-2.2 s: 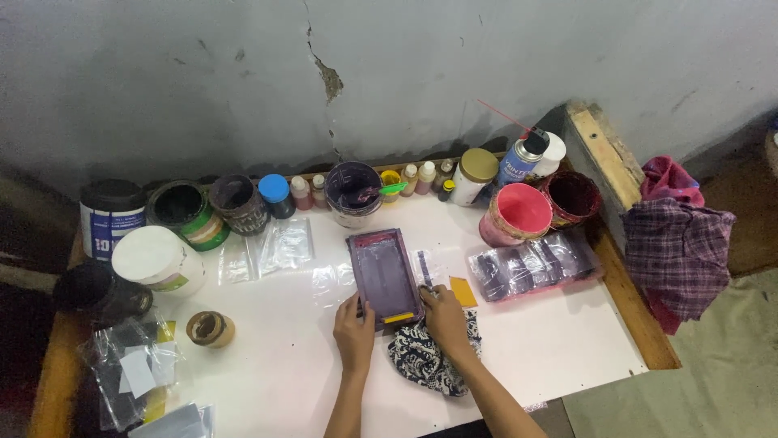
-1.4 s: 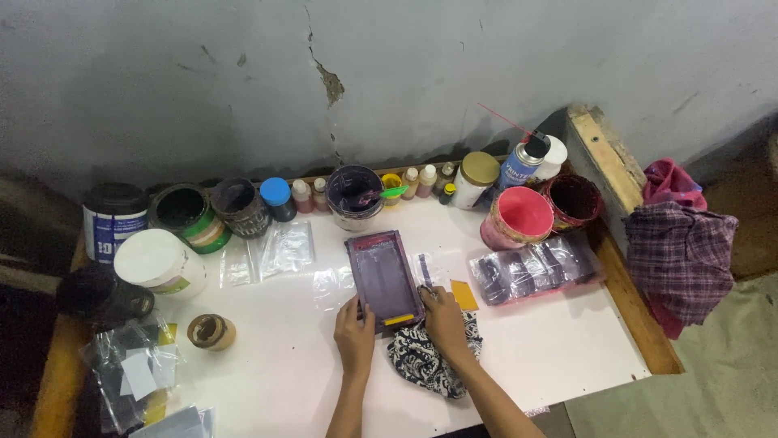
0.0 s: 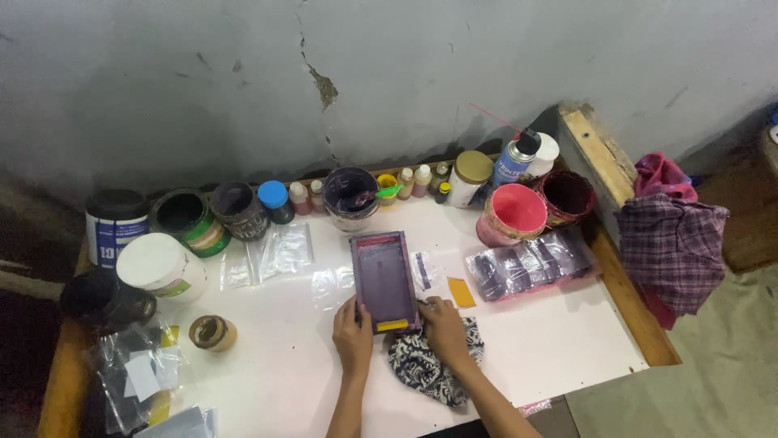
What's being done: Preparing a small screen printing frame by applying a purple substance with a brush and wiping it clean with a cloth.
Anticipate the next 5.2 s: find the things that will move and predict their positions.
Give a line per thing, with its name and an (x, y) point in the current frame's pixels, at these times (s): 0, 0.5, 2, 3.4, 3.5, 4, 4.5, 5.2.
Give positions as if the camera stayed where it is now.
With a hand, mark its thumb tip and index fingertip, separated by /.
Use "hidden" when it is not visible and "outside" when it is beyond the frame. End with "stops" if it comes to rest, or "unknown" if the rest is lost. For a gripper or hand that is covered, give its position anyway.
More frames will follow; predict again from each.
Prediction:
black and white patterned cloth: (432, 361) (440, 366) (469, 373) stops
green-handled spatula: (376, 195) (376, 195) (376, 195) (377, 195) (379, 194) (439, 231) (436, 281) (431, 280)
left hand: (361, 308)/(355, 296) (356, 309)/(350, 298) (373, 306)/(364, 294) (353, 306)/(346, 295) (353, 306)/(348, 294) (354, 307)/(348, 295) (354, 307)/(349, 295) (403, 334)/(375, 288)
right hand: (429, 316)/(416, 303) (427, 325)/(415, 317) (428, 323)/(429, 300) (386, 182)/(385, 183) (396, 183)/(393, 187) (480, 244)/(468, 241) (465, 285)/(457, 283) (455, 282)/(452, 280)

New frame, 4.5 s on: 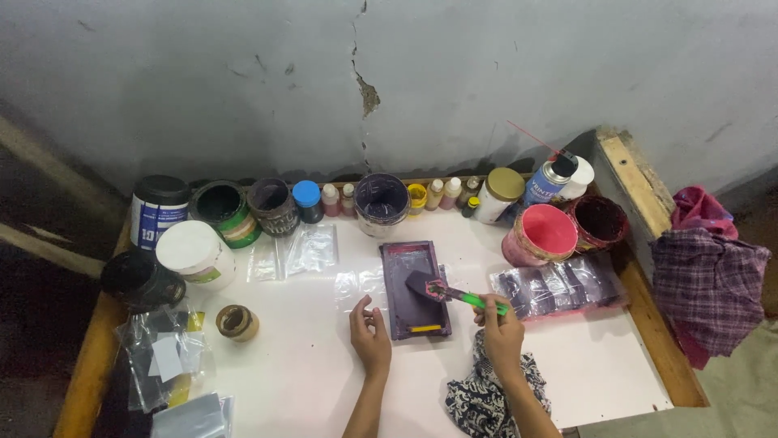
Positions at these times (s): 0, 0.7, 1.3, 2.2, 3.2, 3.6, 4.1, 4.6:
green-handled spatula: (457, 294) (452, 292) (449, 298) (396, 214) stops
ink-stained yellow squeegee: (424, 328) (424, 328) (424, 328) (424, 328) (407, 263) (410, 286) (413, 317) (405, 262)
left hand: (374, 310)/(370, 299) (420, 344)/(397, 295) (433, 339)/(389, 289) stops
right hand: (489, 301)/(481, 298) (479, 297)/(475, 295) (471, 302)/(469, 301) (399, 234)/(426, 206) (414, 268)/(408, 263) (419, 297)/(410, 289) (428, 333)/(416, 320) (411, 263)/(408, 262)

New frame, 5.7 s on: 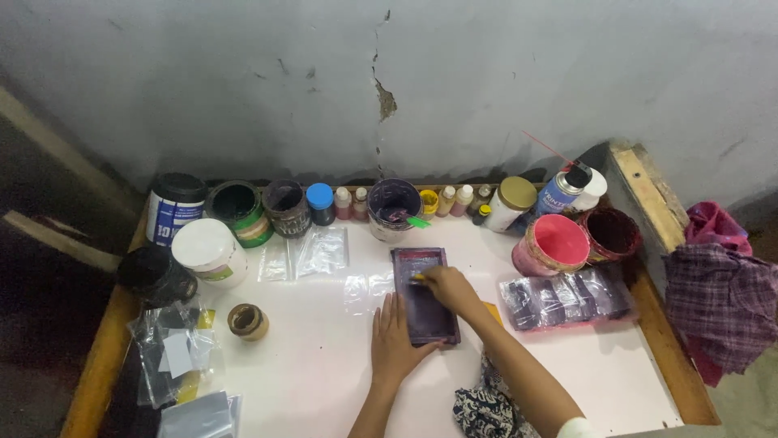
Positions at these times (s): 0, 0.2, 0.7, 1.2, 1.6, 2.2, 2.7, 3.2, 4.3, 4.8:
ink-stained yellow squeegee: (419, 277) (418, 262) (419, 299) (422, 319) (418, 265) (420, 311) (419, 275) (420, 286) (420, 277) (423, 324)
right hand: (424, 280)/(420, 276) (419, 266)/(415, 261) (428, 309)/(419, 295) (432, 324)/(430, 326) (422, 268)/(416, 265) (430, 324)/(422, 311) (425, 277)/(425, 277) (430, 291)/(419, 285) (429, 284)/(421, 276) (434, 344)/(424, 325)

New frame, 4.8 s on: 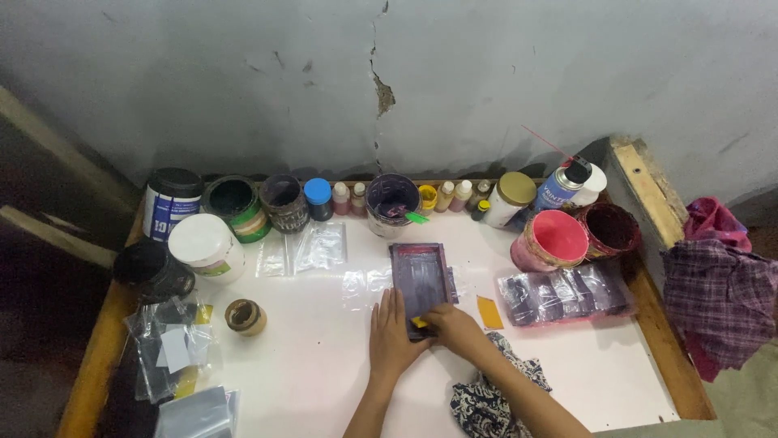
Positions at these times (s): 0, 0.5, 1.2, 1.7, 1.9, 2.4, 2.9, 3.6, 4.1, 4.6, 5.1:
ink-stained yellow squeegee: (421, 321) (416, 257) (420, 315) (417, 260) (415, 262) (418, 308) (418, 313) (420, 273) (413, 279) (420, 308) (415, 263)
left hand: (436, 338)/(398, 290) (441, 340)/(397, 290) (438, 340)/(398, 289) (441, 338)/(397, 289) (440, 338)/(397, 290) (435, 339)/(398, 290) (418, 346)/(390, 275) (392, 306)/(400, 263) stops
right hand: (432, 341)/(422, 321) (421, 258)/(415, 254) (432, 331)/(421, 312) (423, 262)/(420, 263) (422, 267)/(413, 263) (427, 322)/(419, 308) (424, 326)/(420, 311) (424, 279)/(415, 279) (421, 282)/(413, 279) (431, 312)/(422, 311) (420, 265)/(414, 263)

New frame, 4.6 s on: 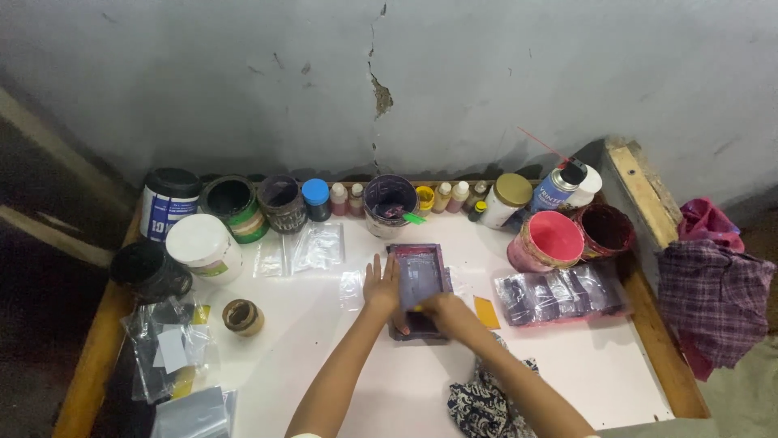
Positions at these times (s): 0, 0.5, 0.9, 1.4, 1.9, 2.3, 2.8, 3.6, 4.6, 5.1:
ink-stained yellow squeegee: (418, 308) (413, 263) (414, 308) (417, 257) (421, 296) (425, 308) (411, 274) (419, 272) (424, 314) (414, 266)
right hand: (429, 312)/(420, 310) (418, 265)/(411, 263) (426, 313)/(416, 309) (426, 259)/(420, 259) (432, 301)/(421, 297) (434, 312)/(427, 312) (419, 278)/(411, 278) (426, 274)/(420, 273) (430, 317)/(423, 317) (427, 271)/(414, 268)

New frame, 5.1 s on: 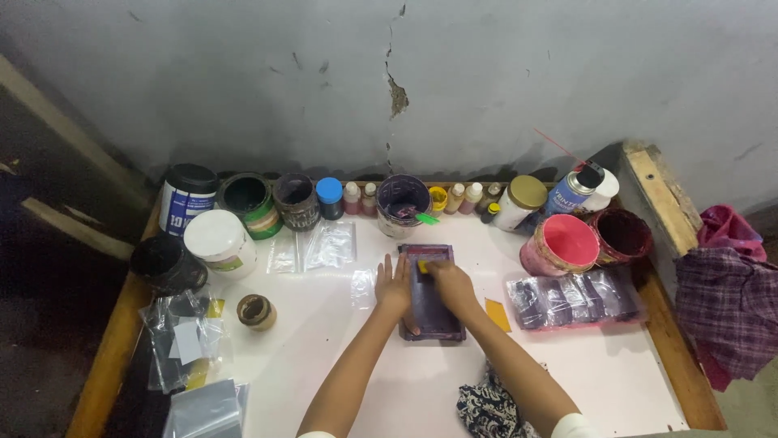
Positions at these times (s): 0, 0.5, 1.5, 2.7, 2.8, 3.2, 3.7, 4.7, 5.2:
ink-stained yellow squeegee: (424, 266) (430, 308) (427, 306) (425, 267) (421, 259) (425, 287) (426, 287) (426, 298) (424, 273)
left hand: (398, 304)/(409, 261) (399, 310)/(410, 261) (441, 337)/(405, 286) stops
right hand: (437, 272)/(425, 268) (440, 316)/(428, 309) (441, 308)/(428, 302) (438, 279)/(426, 272) (436, 270)/(419, 257) (434, 302)/(422, 286) (443, 292)/(429, 287) (433, 300)/(431, 297) (432, 286)/(421, 271)

